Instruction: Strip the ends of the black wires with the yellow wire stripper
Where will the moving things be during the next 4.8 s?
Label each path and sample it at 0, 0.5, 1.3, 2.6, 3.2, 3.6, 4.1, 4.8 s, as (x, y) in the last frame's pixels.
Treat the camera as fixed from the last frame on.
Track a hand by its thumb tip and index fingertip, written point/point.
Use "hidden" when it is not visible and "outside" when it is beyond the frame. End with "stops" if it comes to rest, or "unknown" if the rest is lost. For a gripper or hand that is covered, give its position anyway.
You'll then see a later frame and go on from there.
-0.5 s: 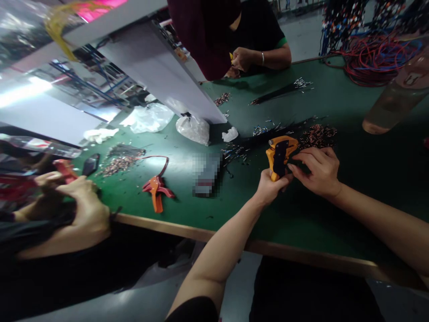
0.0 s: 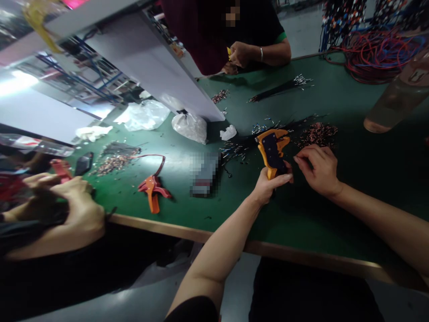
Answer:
yellow and navy wire stripper: (272, 152) (273, 151) (290, 152) (278, 154) (276, 153) (274, 152) (286, 159) (286, 162)
thin black wire: (297, 158) hidden hidden hidden hidden (321, 191) (313, 189) hidden
left hand: (293, 176)/(290, 171) (293, 177)/(290, 163) (287, 170)/(282, 151) (288, 175)/(292, 162) (286, 174)/(290, 163) (285, 174)/(290, 162) (297, 191)/(303, 174) (291, 196)/(305, 175)
right hand: (296, 156)/(294, 160) (308, 142)/(303, 144) (337, 161)/(340, 163) (313, 184)/(312, 183) (310, 194)/(308, 191) (319, 177)/(312, 178) (314, 197)/(306, 194) (315, 196)/(318, 205)

